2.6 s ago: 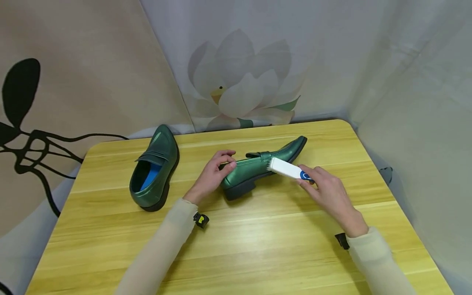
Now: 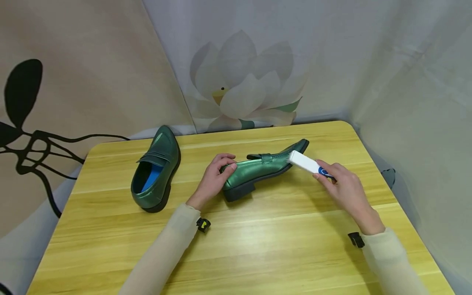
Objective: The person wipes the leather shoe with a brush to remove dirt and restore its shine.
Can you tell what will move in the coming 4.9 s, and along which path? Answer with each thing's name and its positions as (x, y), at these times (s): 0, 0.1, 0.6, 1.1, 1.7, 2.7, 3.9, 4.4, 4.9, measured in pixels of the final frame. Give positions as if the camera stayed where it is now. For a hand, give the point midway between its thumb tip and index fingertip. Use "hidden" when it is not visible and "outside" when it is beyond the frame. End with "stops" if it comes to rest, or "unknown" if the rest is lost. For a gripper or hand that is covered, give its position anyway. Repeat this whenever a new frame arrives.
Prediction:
white brush with blue handle: (310, 165) (315, 160) (321, 150) (314, 162) (320, 146) (289, 176) (290, 179) (251, 185) (256, 174)
right hand: (311, 169) (315, 165) (322, 155) (316, 167) (321, 151) (291, 180) (293, 183) (255, 186) (257, 178)

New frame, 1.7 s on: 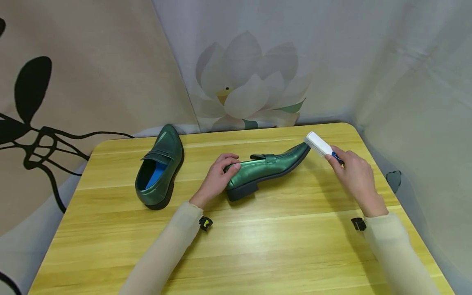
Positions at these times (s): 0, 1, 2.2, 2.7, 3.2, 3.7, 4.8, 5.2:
white brush with blue handle: (323, 147) (292, 177) (293, 179) (254, 184) (259, 174) (272, 167) (284, 163) (300, 159)
right hand: (324, 152) (294, 181) (296, 183) (258, 185) (260, 178) (272, 172) (289, 169) (302, 163)

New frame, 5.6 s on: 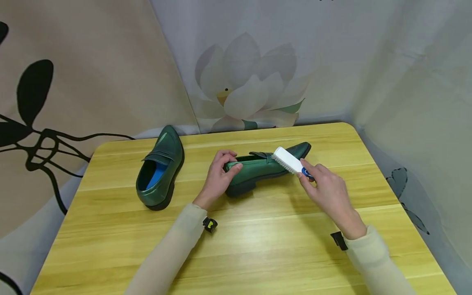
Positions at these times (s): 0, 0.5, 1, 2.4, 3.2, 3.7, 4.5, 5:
white brush with blue handle: (293, 164) (288, 166) (288, 169) (271, 170) (266, 159) (276, 178) (263, 159) (276, 178)
right hand: (296, 169) (291, 170) (291, 174) (273, 176) (267, 163) (279, 183) (265, 162) (279, 183)

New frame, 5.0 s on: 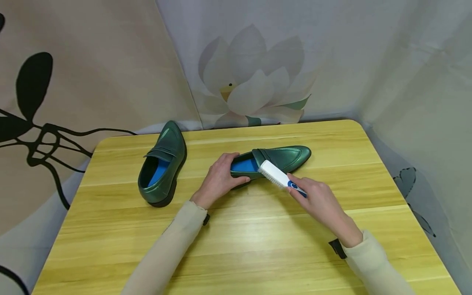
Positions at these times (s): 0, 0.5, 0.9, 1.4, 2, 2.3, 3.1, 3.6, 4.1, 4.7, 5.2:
white brush with blue handle: (280, 177) (264, 154) (281, 158) (288, 172) (271, 151) (280, 162) (272, 154) (276, 159) (300, 157) (281, 155) (309, 150)
right hand: (283, 182) (266, 159) (285, 164) (292, 179) (273, 156) (282, 167) (274, 159) (279, 163) (302, 162) (285, 161) (309, 157)

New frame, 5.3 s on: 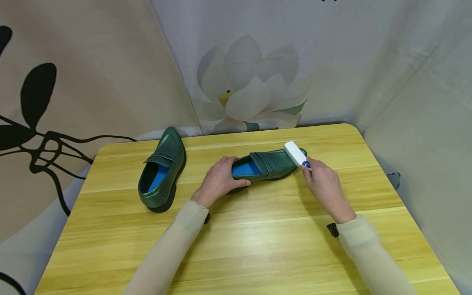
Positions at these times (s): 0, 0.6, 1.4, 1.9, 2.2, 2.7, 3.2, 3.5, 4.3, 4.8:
white brush with blue handle: (297, 156) (304, 154) (288, 165) (304, 158) (310, 154) (316, 150) (313, 149) (297, 150) (283, 156) (317, 156)
right hand: (299, 163) (306, 161) (291, 171) (306, 165) (311, 161) (318, 157) (314, 157) (299, 158) (287, 162) (319, 163)

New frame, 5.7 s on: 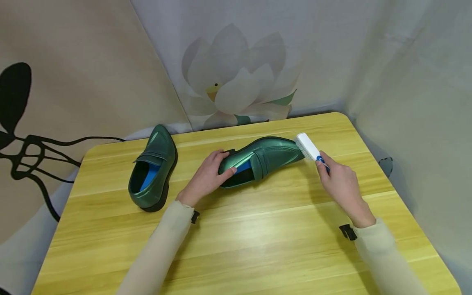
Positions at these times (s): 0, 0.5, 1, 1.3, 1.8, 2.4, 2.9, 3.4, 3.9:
white brush with blue handle: (311, 150) (299, 148) (316, 152) (296, 147) (299, 148) (274, 147) (315, 154) (313, 152) (309, 143)
right hand: (314, 156) (302, 154) (317, 158) (299, 153) (300, 153) (280, 153) (316, 160) (316, 158) (312, 149)

